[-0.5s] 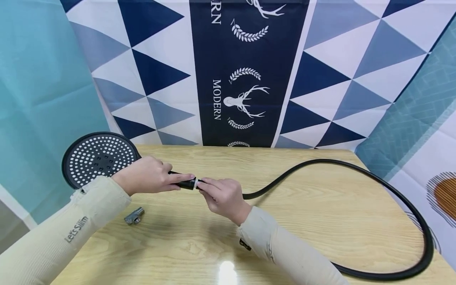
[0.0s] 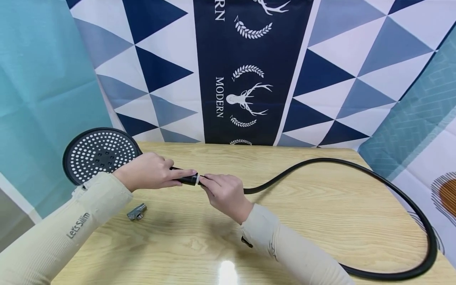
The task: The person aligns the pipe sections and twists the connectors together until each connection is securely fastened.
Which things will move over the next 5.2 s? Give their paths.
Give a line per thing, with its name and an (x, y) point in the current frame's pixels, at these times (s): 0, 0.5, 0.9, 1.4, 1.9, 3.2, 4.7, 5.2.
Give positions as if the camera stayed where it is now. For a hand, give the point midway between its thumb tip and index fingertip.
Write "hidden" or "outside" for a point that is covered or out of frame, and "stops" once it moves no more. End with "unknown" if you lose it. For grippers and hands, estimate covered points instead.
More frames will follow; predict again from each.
black round shower head: (117, 162) (119, 161) (115, 160) (117, 160) (119, 161) (119, 160) (129, 161) (131, 163)
left hand: (194, 179) (197, 180) (195, 178) (195, 178) (198, 179) (201, 177) (207, 180) (205, 179)
right hand: (207, 178) (210, 182) (211, 179) (210, 180) (210, 180) (213, 181) (218, 183) (219, 180)

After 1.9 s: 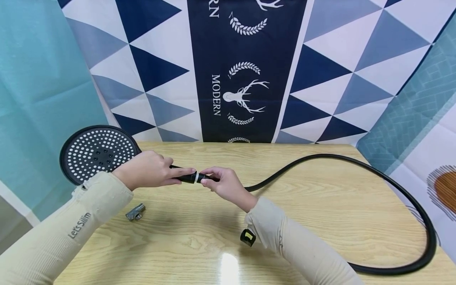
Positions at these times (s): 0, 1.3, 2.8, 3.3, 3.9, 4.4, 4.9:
black round shower head: (115, 160) (115, 159) (125, 160) stops

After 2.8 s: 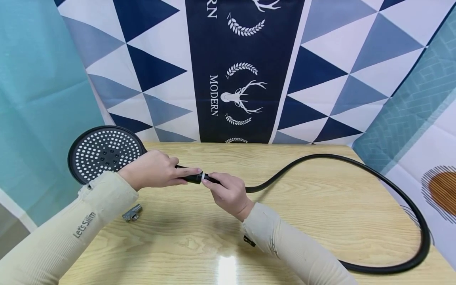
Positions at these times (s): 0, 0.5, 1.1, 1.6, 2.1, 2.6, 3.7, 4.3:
black flexible shower hose: (388, 182) (388, 181) (387, 181) (388, 181) (390, 179) (390, 182) (396, 181) (398, 178)

